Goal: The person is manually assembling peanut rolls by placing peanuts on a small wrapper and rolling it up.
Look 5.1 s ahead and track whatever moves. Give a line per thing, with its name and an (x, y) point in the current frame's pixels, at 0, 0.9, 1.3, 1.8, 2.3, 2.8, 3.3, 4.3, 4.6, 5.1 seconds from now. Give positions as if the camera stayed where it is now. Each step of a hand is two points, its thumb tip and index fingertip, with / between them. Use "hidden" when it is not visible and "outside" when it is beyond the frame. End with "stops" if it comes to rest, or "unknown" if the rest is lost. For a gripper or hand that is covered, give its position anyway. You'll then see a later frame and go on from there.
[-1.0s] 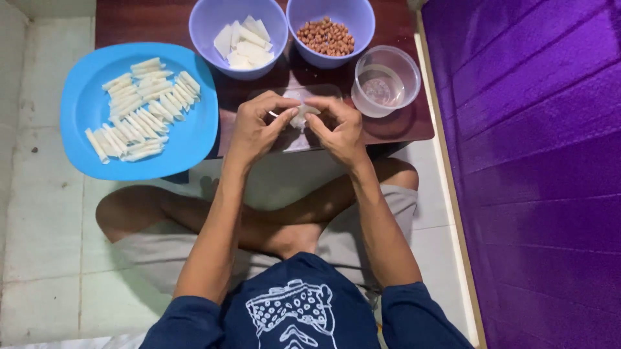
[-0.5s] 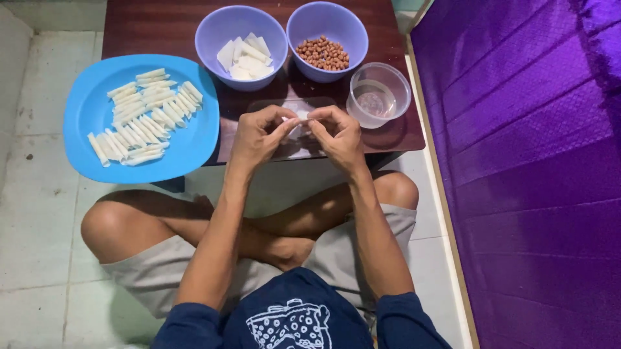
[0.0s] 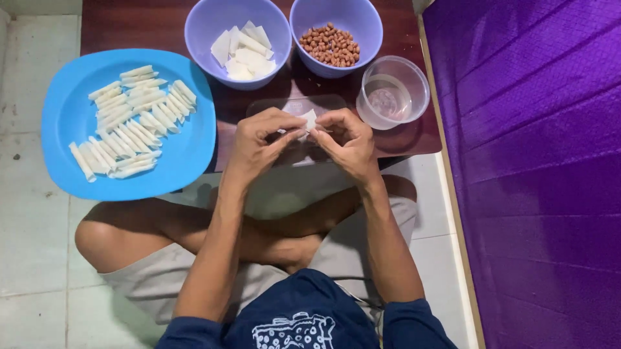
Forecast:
white triangular wrapper: (308, 121) (308, 122) (314, 111) (308, 124) (306, 119) (302, 136) stops
left hand: (302, 132)/(307, 124) (299, 123)/(299, 98) (291, 107)/(297, 91) (303, 119)/(303, 92) (283, 97)/(278, 65) (273, 85)/(266, 54) (311, 75)/(323, 43) (311, 81)/(320, 40) (304, 89)/(312, 49) (293, 122)/(297, 115)
right hand: (315, 134)/(318, 122) (323, 123)/(323, 110) (325, 108)/(315, 98) (310, 108)/(307, 95) (312, 124)/(308, 117) (344, 79)/(336, 67) (320, 79)/(315, 48) (347, 78)/(340, 68) (346, 60)/(335, 41) (317, 121)/(310, 114)

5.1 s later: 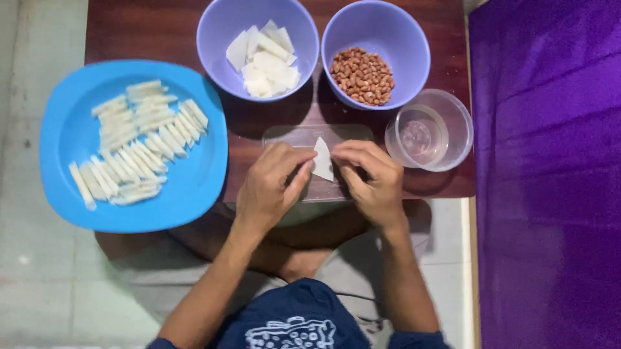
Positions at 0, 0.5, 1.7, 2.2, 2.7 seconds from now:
left hand: (313, 164)/(318, 156) (309, 171)/(313, 165) (309, 181)/(314, 176) (314, 178)/(314, 175) (311, 177)/(311, 171)
right hand: (339, 162)/(332, 156) (336, 170)/(329, 167) (346, 165)/(342, 156) (333, 173)/(331, 164) (327, 179)/(326, 163)

